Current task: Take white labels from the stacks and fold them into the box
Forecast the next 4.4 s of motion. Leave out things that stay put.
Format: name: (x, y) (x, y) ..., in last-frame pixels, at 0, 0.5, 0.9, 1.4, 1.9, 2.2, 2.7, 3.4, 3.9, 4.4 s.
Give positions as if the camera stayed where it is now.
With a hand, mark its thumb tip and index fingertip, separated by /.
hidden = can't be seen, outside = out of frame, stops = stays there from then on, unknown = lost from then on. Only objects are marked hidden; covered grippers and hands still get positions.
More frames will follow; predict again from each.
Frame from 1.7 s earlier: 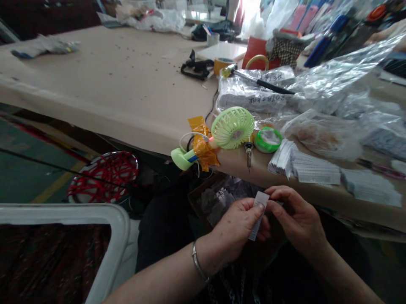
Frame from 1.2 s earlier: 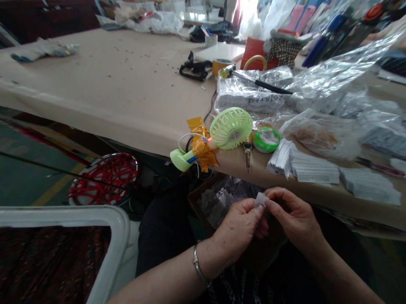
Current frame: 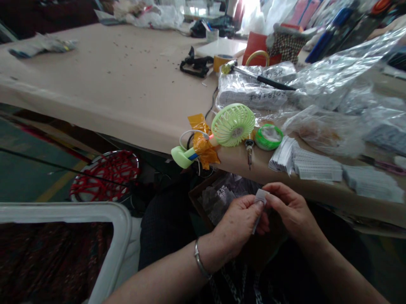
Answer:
white printed labels: (259, 208) (255, 213) (252, 194) (247, 183) (248, 176) (248, 177) (245, 186) hidden hidden hidden
white printed labels: hidden hidden hidden hidden hidden hidden hidden hidden (283, 187) (275, 200)
left hand: (269, 198)/(271, 210) (267, 201)/(268, 209) (260, 199)/(261, 212) (246, 179)/(250, 185) (247, 172)/(251, 178) (247, 170)/(251, 176) (243, 180)/(248, 183) (261, 194)/(266, 200) (302, 181)/(294, 188) (288, 190)/(285, 196)
right hand: (265, 194)/(263, 192) (261, 193)/(263, 197) (255, 191)/(254, 195) (251, 180)/(249, 183) (252, 173)/(252, 177) (252, 171)/(251, 174) (261, 191)/(262, 194) (289, 173)/(292, 176) (289, 209)/(284, 207) (315, 184)/(308, 175)

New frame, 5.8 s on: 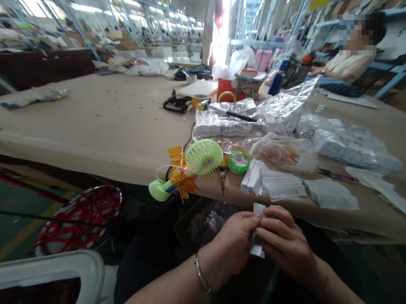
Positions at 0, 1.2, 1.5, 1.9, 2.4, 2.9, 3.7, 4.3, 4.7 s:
white printed labels: (258, 231) (250, 252) (257, 254) (260, 253) (257, 258) (257, 271) (246, 269) (242, 267) (241, 267)
left hand: (269, 217)/(269, 219) (259, 234)/(260, 242) (265, 234)/(267, 243) (271, 238)/(270, 240) (267, 246)/(266, 245) (269, 255)/(271, 277) (259, 252)/(259, 271) (256, 249)/(257, 266) (256, 251)/(257, 262)
right hand: (263, 240)/(256, 234) (331, 215)/(326, 200) (354, 213)/(348, 204) (265, 259)/(256, 264) (262, 273)/(251, 272) (260, 264)/(242, 239) (252, 253)/(241, 228) (250, 247)/(239, 235) (247, 249)/(238, 230)

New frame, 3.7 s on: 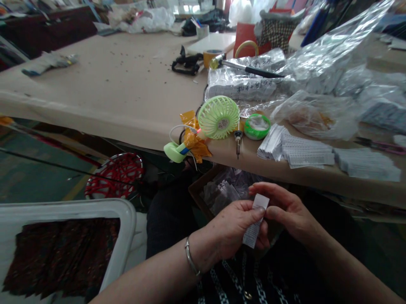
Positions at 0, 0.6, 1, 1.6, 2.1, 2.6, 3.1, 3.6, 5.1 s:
white printed labels: (256, 221) (251, 220) (251, 220) (243, 206) (236, 170) (237, 167) (236, 163) (227, 173) hidden
left hand: (271, 208)/(269, 224) (268, 206)/(266, 220) (268, 208)/(266, 218) (252, 192)/(254, 208) (235, 170)/(241, 172) (234, 163)/(239, 169) (233, 159)/(239, 166) (231, 175)/(235, 167) (288, 169)/(288, 174)
right hand: (263, 209)/(253, 189) (260, 206)/(250, 195) (257, 207)/(249, 191) (246, 188)/(247, 193) (240, 168)/(241, 173) (240, 162)/(240, 168) (239, 159)/(239, 163) (279, 173)/(278, 167) (298, 182)/(298, 167)

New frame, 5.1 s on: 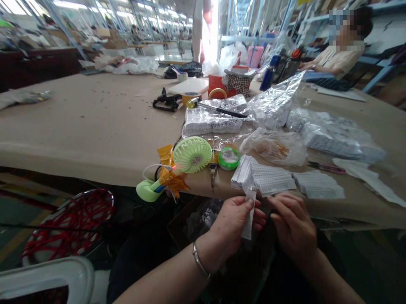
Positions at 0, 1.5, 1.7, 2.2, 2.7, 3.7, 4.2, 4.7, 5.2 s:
white printed labels: (249, 215) (253, 226) (255, 228) (254, 233) (256, 234) (244, 240) (245, 251) (238, 245) (235, 247)
left hand: (259, 200)/(261, 205) (262, 209)/(266, 213) (264, 211)/(266, 215) (265, 216)/(266, 223) (267, 218)/(268, 225) (251, 221)/(258, 231) (257, 235)/(258, 248) (249, 230)/(251, 240) (247, 230)/(250, 240)
right hand: (270, 212)/(266, 198) (261, 224)/(254, 228) (264, 230)/(256, 226) (321, 205)/(318, 191) (292, 220)/(285, 216) (260, 228)/(257, 212) (252, 241)/(244, 230) (247, 230)/(241, 212) (244, 229)/(236, 218)

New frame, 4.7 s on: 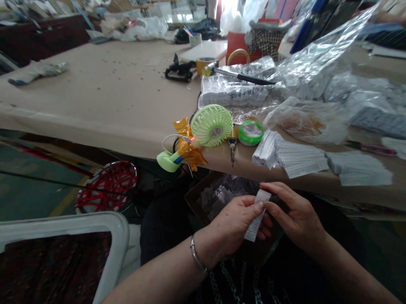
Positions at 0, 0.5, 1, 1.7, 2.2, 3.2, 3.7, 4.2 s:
white printed labels: (257, 216) (254, 218) (252, 220) (253, 224) (246, 217) (232, 180) (232, 175) (231, 171)
left hand: (272, 203)/(271, 213) (270, 203)/(269, 214) (271, 205)/(272, 214) (270, 209)/(267, 229) (258, 201)/(259, 211) (231, 181)/(237, 184) (229, 171)/(233, 177) (229, 167)/(233, 174)
right hand: (267, 204)/(261, 187) (263, 203)/(255, 192) (260, 207)/(252, 194) (259, 213)/(248, 205) (252, 208)/(248, 189) (234, 179)/(236, 181) (234, 171)/(234, 175) (234, 168)/(233, 170)

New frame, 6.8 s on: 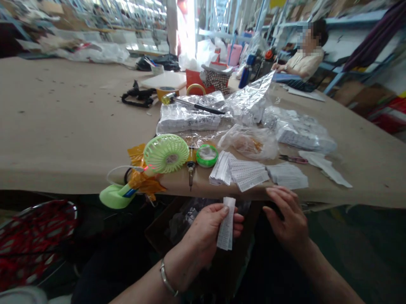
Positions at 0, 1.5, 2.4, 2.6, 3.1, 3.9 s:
white printed labels: (226, 224) (221, 231) (222, 247) (222, 247) (212, 242) (202, 227)
left hand: (233, 208)/(237, 210) (227, 212)/(225, 217) (233, 229)/(237, 239) (231, 229)/(235, 239) (223, 225)/(227, 231) (205, 216)/(212, 227)
right hand: (264, 209)/(268, 191) (228, 242)/(219, 245) (230, 236)/(221, 227) (227, 235)/(217, 225) (220, 227)/(212, 212) (204, 212)/(207, 216)

